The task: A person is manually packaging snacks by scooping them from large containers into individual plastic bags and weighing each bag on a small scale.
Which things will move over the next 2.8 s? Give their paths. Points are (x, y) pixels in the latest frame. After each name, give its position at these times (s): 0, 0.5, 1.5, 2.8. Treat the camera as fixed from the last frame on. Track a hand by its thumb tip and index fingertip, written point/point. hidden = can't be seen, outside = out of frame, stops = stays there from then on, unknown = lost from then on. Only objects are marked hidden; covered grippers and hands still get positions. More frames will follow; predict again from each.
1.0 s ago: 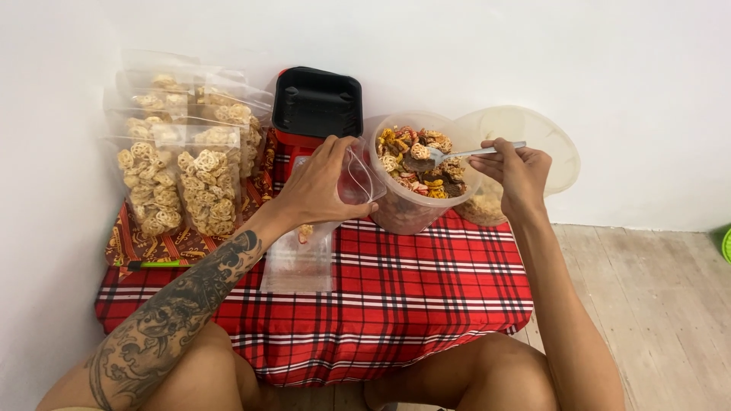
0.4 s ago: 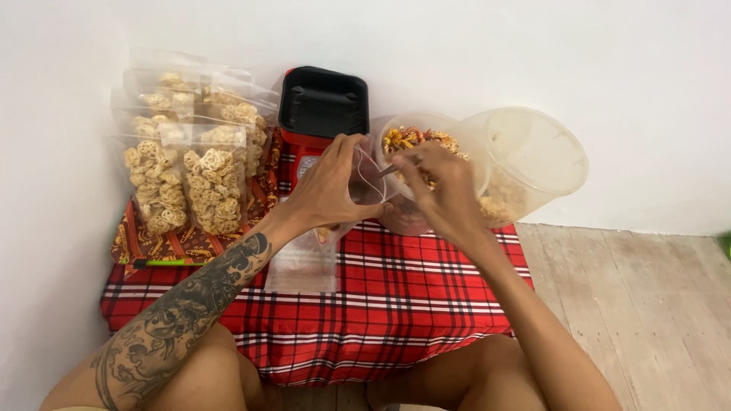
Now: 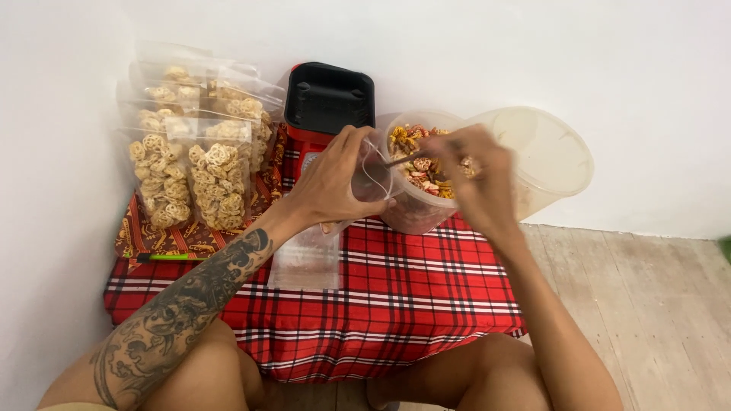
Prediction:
metal spoon: (409, 158) (449, 151) (461, 153) (397, 172)
right hand: (430, 145)/(423, 142) (474, 138)/(462, 143) (493, 142)/(483, 146) (405, 167)/(390, 171)

